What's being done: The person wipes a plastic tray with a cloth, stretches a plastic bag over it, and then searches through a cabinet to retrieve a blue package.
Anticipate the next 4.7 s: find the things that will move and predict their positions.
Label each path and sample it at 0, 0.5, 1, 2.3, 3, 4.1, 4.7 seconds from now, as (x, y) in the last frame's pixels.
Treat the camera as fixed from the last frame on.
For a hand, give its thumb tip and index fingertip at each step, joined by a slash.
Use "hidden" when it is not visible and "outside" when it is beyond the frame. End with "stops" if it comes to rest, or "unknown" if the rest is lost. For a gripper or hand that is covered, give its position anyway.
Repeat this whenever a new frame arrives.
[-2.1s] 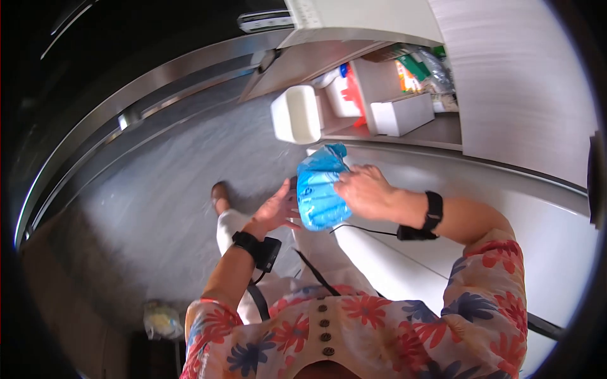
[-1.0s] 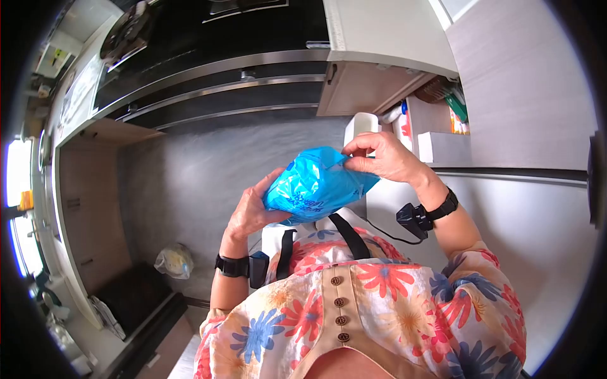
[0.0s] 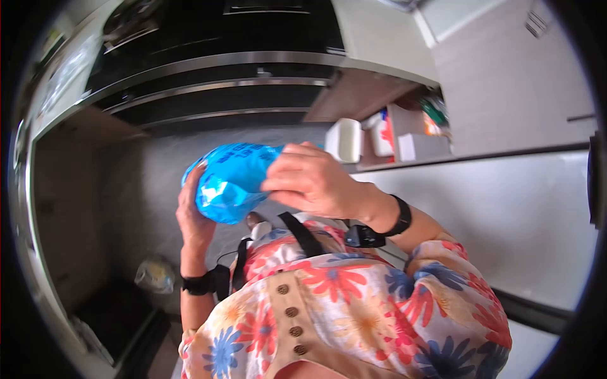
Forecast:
blue plastic package: (235, 178) (272, 201) (271, 194) (269, 199) (290, 198) (287, 195) (278, 195)
left hand: (218, 196)/(202, 168) (259, 223)/(254, 193) (266, 225)/(257, 196) (262, 210)/(267, 209) (283, 201)/(287, 203) (281, 197)/(278, 198) (275, 196)/(271, 197)
right hand: (276, 200)/(268, 188) (274, 193)/(272, 186) (272, 178)/(270, 171) (281, 198)/(284, 204) (296, 201)/(303, 203) (293, 196)/(299, 196) (290, 199)/(292, 199)

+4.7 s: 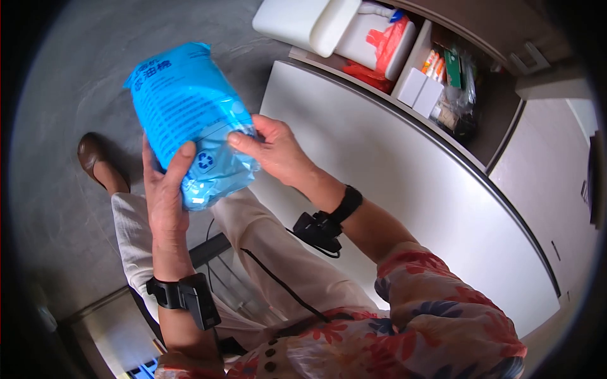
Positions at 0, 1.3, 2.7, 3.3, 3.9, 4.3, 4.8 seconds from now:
blue plastic package: (191, 123) (178, 117) (213, 90) (180, 110) (204, 110) (233, 120) (237, 87)
left hand: (191, 143)/(165, 120) (177, 144)/(149, 124) (234, 154)/(180, 112) (163, 142)/(168, 117) (145, 136)/(170, 107) (155, 147)/(175, 106) (191, 94)/(196, 90)
right hand: (229, 139)/(228, 133) (215, 133)/(215, 132) (228, 142)/(250, 83) (226, 167)/(208, 124) (268, 139)/(265, 112) (320, 128)/(295, 127) (312, 118)/(284, 114)

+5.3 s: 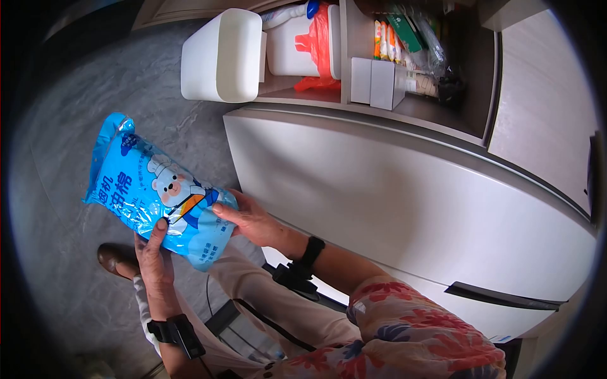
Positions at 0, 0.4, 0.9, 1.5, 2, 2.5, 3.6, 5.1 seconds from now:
blue plastic package: (159, 192) (146, 196) (136, 187) (144, 162) (140, 164) (161, 170) (377, 263) outside
white plastic bin: (224, 57) (224, 57) (224, 57) (121, 96) (57, 147) (25, 198) stops
left hand: (161, 223)/(150, 205) (159, 222)/(145, 207) (158, 220)/(143, 207) (159, 208)/(146, 204) (151, 210)/(145, 210) (161, 211)/(146, 207) (247, 278)/(192, 238) (194, 338)/(135, 326)
right hand: (216, 207)/(211, 197) (222, 168)/(227, 156) (235, 93)/(232, 97) (154, 124)/(148, 122) (103, 141)/(109, 132) (233, 126)/(233, 121) (257, 302)/(250, 293) unknown

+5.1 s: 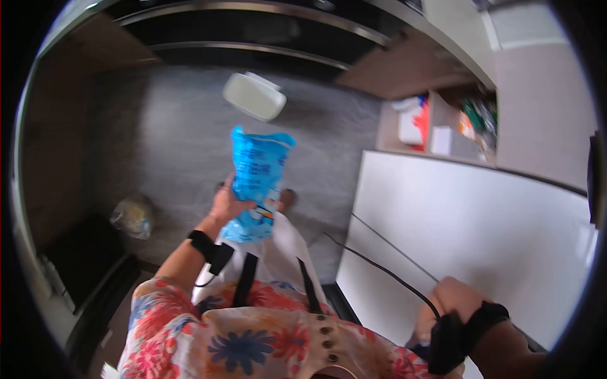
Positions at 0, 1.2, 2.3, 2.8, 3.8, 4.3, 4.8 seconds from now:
blue plastic package: (256, 183) (198, 157) (285, 97) (320, 136) outside outside hidden
left hand: (253, 206)/(234, 173) (208, 179)/(181, 159) (222, 159)/(256, 59) (249, 145)/(302, 79) outside (437, 118)/(444, 106) (440, 125)/(447, 116)

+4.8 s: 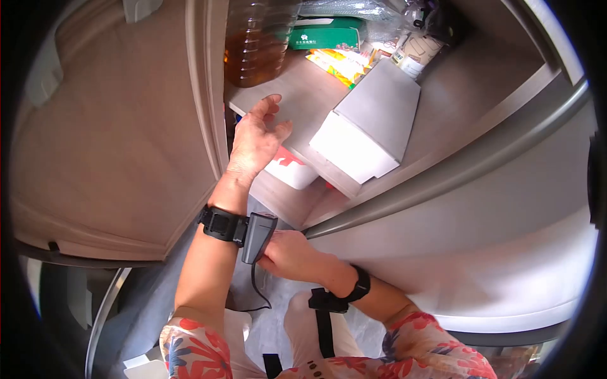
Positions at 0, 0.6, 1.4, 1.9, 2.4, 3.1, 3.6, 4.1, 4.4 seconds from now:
clear bag of grey cloths: (351, 10) (351, 10) (340, 1) outside (306, 51) (287, 99) (291, 98) stops
green box: (324, 35) (324, 35) (324, 35) (324, 35) (324, 35) (322, 36) (310, 36) (337, 11) outside
left hand: (287, 124)/(275, 98) (268, 133)/(269, 114) (260, 125)/(261, 108) (276, 122)/(277, 106) (314, 104)/(288, 71) (249, 113)/(255, 100) (254, 109)/(255, 101) stops
right hand: (255, 257)/(255, 251) (258, 90)/(257, 79) (369, 13)/(366, 12) outside (296, 47)/(300, 47) (359, 42)/(359, 30) (346, 53)/(337, 26) (377, 27)/(383, 11) (387, 4)/outside

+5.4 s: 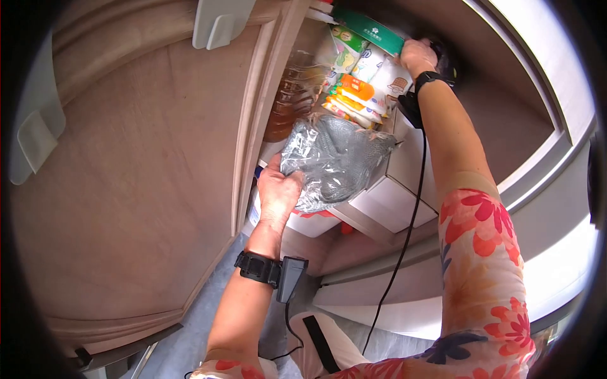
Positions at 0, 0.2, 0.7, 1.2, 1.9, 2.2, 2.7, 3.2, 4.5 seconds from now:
clear bag of grey cloths: (334, 161) (335, 161) (333, 161) (334, 160) (334, 161) (334, 160) (332, 160) (334, 159) (346, 152)
clear bag of dark items: (446, 64) (446, 64) (446, 64) (451, 68) (452, 68) (456, 71) stops
left hand: (297, 173)/(295, 153) (297, 172)/(295, 152) (298, 173)/(297, 154) (298, 172)/(297, 154) (297, 171)/(297, 153) (296, 169)/(296, 152) (298, 171)/(297, 153) (297, 169)/(297, 152) (319, 174)/(309, 139)
right hand: (406, 53)/(409, 45) (405, 45)/(407, 37) (380, 64)/(372, 42) (438, 82)/(434, 68) (436, 76)/(436, 72) (425, 71)/(427, 62) (397, 63)/(393, 43) (368, 77)/(368, 62) (368, 104)/(378, 104)

